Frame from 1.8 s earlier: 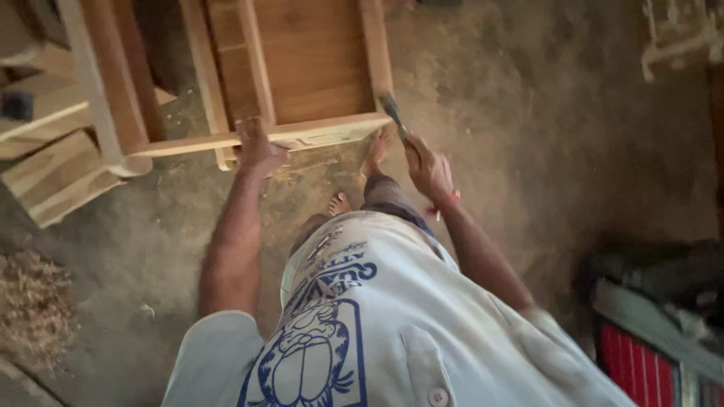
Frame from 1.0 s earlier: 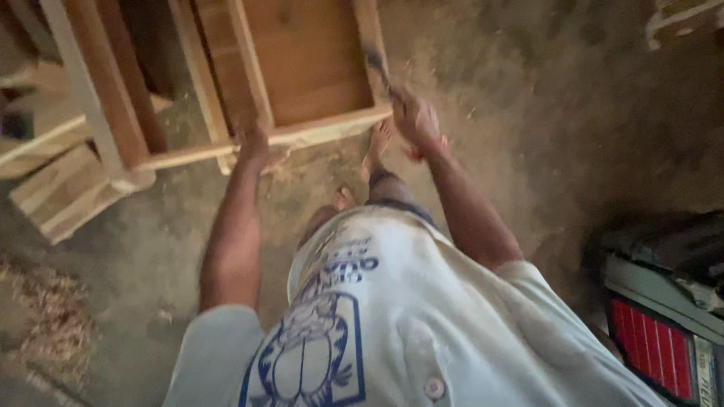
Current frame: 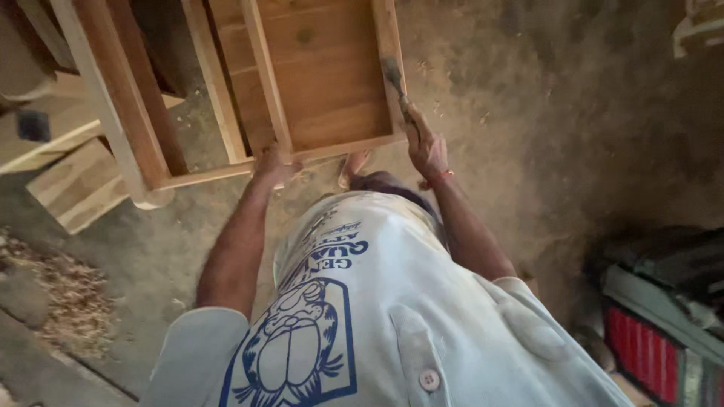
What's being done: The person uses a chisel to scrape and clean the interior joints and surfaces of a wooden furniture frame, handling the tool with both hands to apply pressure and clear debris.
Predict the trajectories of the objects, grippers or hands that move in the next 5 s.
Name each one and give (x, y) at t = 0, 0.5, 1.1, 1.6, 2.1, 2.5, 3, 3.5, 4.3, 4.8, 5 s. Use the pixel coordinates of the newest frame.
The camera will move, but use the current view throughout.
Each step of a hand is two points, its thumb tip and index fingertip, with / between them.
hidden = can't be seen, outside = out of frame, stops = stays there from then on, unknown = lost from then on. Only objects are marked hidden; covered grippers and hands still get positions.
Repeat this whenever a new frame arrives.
wood-handled metal chisel: (405, 105) (399, 82) (402, 89) (406, 68) (404, 55) (428, 163) (435, 150) (432, 133) (415, 55) (406, 17) (410, 44)
left hand: (302, 171)/(273, 144) (301, 174)/(282, 146) (300, 173)/(288, 150) (300, 173)/(278, 150) (295, 175)/(277, 152) (298, 175)/(280, 156) (304, 165)/(288, 157) (301, 167)/(291, 158) (298, 169)/(285, 152) (286, 163)/(280, 157) (286, 163)/(281, 156)
right hand: (411, 134)/(411, 118) (404, 111)/(403, 94) (407, 123)/(408, 104) (408, 94)/(409, 77) (408, 80)/(408, 66) (431, 176)/(431, 156) (437, 168)/(440, 148) (432, 146)/(433, 127) (418, 84)/(420, 66) (410, 52)/(410, 35) (411, 67)/(412, 48)

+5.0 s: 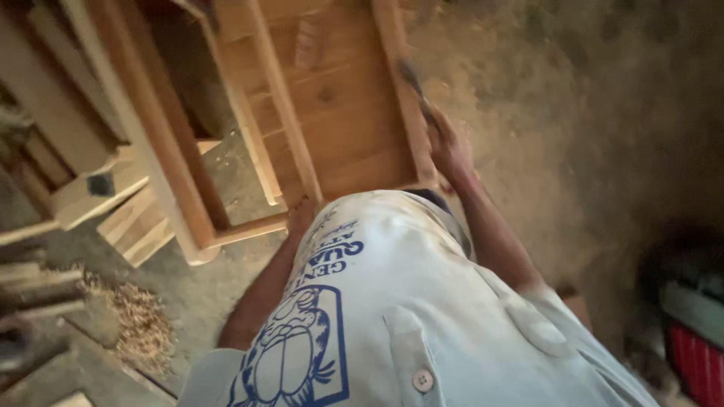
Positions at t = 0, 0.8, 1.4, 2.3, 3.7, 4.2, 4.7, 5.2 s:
wood-handled metal chisel: (425, 105) (420, 96) (421, 89) (432, 142) (411, 78) (443, 186) (446, 202) (444, 198)
right hand: (429, 128)/(428, 109) (427, 114)/(426, 98) (427, 107)/(425, 91) (438, 161)/(435, 141) (419, 102)/(417, 85) (447, 205)/(446, 184) (452, 223)/(450, 199) (448, 219)/(449, 198)

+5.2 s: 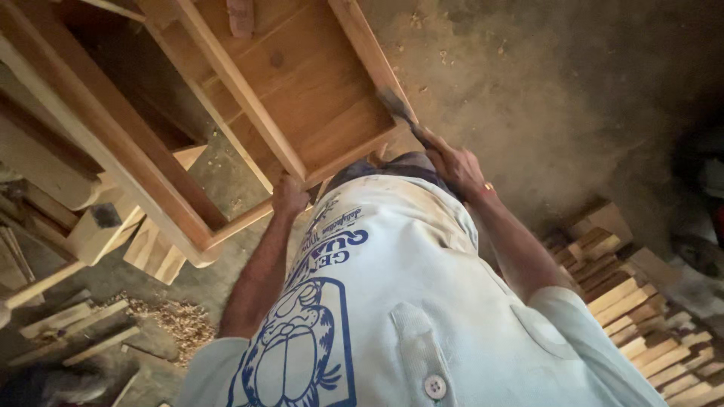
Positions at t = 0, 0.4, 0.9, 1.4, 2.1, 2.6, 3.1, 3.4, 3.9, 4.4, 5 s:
wood-handled metal chisel: (419, 132) (391, 88) (386, 77) (399, 115) (420, 135) (473, 140) (482, 149) (476, 130) (434, 99) (388, 79) (344, 33)
left hand: (307, 192)/(290, 175) (303, 192)/(293, 180) (311, 188)/(298, 176) (312, 193)/(295, 180) (313, 190)/(292, 177) (329, 152)/(298, 123) (356, 123)/(356, 79) (355, 106)/(367, 63) (353, 107)/(360, 73) (380, 95)/(388, 53) (356, 44)/(346, 35)
right hand: (429, 154)/(424, 130) (406, 119)/(400, 99) (399, 108)/(393, 90) (412, 137)/(409, 114) (430, 154)/(429, 130) (473, 164)/(485, 146) (478, 169)/(486, 158) (473, 154)/(480, 141) (437, 129)/(445, 108) (395, 93)/(390, 75) (364, 49)/(356, 31)

